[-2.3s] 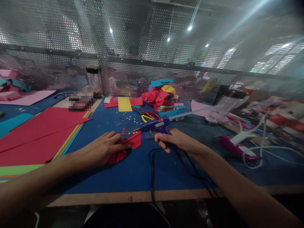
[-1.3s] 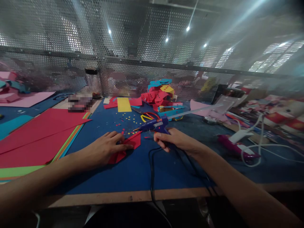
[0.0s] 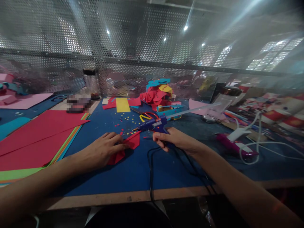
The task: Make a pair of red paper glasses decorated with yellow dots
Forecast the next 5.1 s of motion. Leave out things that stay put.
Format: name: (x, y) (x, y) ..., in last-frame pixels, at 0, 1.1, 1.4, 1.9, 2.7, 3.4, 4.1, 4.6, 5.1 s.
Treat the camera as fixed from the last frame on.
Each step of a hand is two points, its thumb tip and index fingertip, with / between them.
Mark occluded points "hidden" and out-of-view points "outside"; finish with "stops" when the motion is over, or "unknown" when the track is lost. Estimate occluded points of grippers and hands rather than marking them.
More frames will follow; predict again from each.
blue hot glue gun: (155, 125) (148, 141) (146, 147) (144, 155) (144, 158) (143, 159) (143, 159) (145, 156) (151, 145)
left hand: (116, 148)/(131, 148) (116, 149)/(122, 146) stops
right hand: (153, 134)/(155, 139) (145, 156)/(155, 159) (142, 166)/(151, 164) (144, 168)/(153, 164) (145, 169)/(154, 165) (145, 171)/(154, 167) (145, 171)/(154, 167) (144, 168)/(154, 165) (144, 160)/(151, 158)

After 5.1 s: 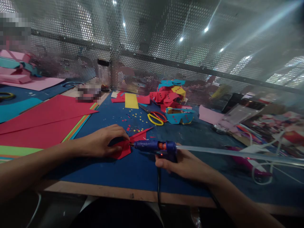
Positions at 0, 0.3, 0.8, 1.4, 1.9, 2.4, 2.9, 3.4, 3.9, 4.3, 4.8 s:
blue hot glue gun: (160, 147) (162, 138) (167, 131) (166, 131) (166, 131) (165, 131) (165, 130) (167, 130) (168, 129) (168, 129) (170, 125)
left hand: (121, 147)/(129, 142) (120, 147)/(129, 143) (121, 147)/(130, 145) (121, 147)/(130, 149) (114, 145)/(131, 151) (113, 147)/(132, 152) (113, 148)/(130, 152) (117, 148)/(127, 142) (123, 141)/(126, 141) (125, 141)/(124, 141) (123, 142)/(123, 142)
right hand: (152, 161)/(157, 160) (157, 151)/(158, 156) (168, 143)/(161, 150) (167, 144)/(161, 150) (166, 144)/(160, 151) (165, 143)/(160, 150) (166, 143)/(159, 149) (167, 142)/(160, 148) (166, 140)/(159, 146) (165, 140)/(159, 145) (166, 137)/(160, 142)

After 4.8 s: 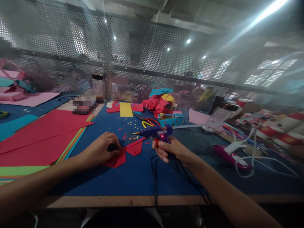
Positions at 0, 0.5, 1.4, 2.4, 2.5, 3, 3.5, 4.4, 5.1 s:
blue hot glue gun: (158, 132) (169, 129) (187, 138) (185, 141) stops
red paper glasses frame: (123, 151) (123, 151) (123, 152) (124, 151) (124, 151) (123, 151) (124, 145) (131, 157) (131, 164)
left hand: (120, 150)/(120, 150) (118, 149)/(119, 150) (119, 150)/(119, 151) (118, 149)/(118, 151) (119, 149)/(119, 151) (121, 148)/(122, 148) (131, 138)/(125, 142) (139, 143)/(134, 148) (140, 144)/(135, 150)
right hand: (157, 142)/(153, 147) (161, 135)/(161, 136) (187, 143)/(192, 141) (139, 139)/(139, 138) (139, 140)/(140, 139) (141, 136)/(141, 137) (144, 123)/(145, 120) (140, 130)/(141, 132) (138, 131)/(138, 137)

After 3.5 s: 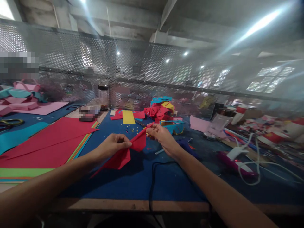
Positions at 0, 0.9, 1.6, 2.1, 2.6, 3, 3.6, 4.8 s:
red paper glasses frame: (127, 150) (133, 161) (133, 168) (132, 167) (131, 164) (129, 152) (127, 150) (130, 153)
left hand: (133, 143)/(128, 148) (141, 147)/(136, 152) (142, 148)/(137, 154) (141, 146)/(137, 152) (139, 141)/(135, 148) (131, 131)/(127, 136) (130, 130)/(127, 135) (132, 132)/(129, 137)
right hand: (145, 129)/(146, 127) (142, 135)/(143, 137) (140, 136)/(140, 142) (138, 137)/(142, 144) (139, 136)/(141, 143) (136, 141)/(134, 149) (144, 134)/(144, 140) (135, 143)/(138, 146)

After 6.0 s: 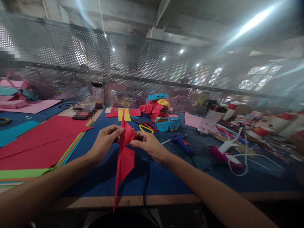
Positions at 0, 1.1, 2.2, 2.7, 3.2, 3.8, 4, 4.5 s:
red paper glasses frame: (124, 149) (124, 146) (124, 147) (124, 160) (125, 164) stops
left hand: (127, 129)/(123, 135) (125, 127)/(121, 132) (124, 126)/(119, 131) (133, 139)/(127, 143) (134, 143)/(129, 148) stops
right hand: (129, 142)/(131, 141) (131, 136)/(132, 142) (126, 148)/(131, 148) (134, 132)/(134, 135) (131, 137)/(135, 140) (131, 140)/(135, 142) (131, 140)/(133, 142) (133, 140)/(132, 141)

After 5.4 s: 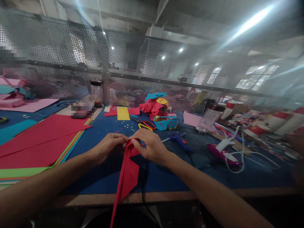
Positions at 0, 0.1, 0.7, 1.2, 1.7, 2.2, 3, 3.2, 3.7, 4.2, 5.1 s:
red paper glasses frame: (129, 161) (129, 162) (131, 161) (131, 162) (132, 160) (133, 159) (133, 157) (133, 156) (133, 156) (135, 155) (122, 129)
left hand: (131, 141)/(129, 145) (131, 142)/(129, 146) (134, 142)/(130, 147) (135, 146)/(130, 149) (135, 147)/(130, 151) (137, 150)/(131, 154) (137, 150)/(129, 151) (136, 150)/(130, 150) (137, 149)/(130, 151) (137, 152)/(130, 154) (123, 128)/(119, 132)
right hand: (133, 140)/(130, 142) (132, 137)/(131, 141) (132, 137)/(134, 140) (131, 138)/(133, 141) (131, 134)/(136, 141) (130, 135)/(133, 140) (129, 136)/(135, 141) (133, 131)/(140, 141) (130, 136)/(136, 141) (132, 131)/(138, 140) (133, 145)/(122, 140)

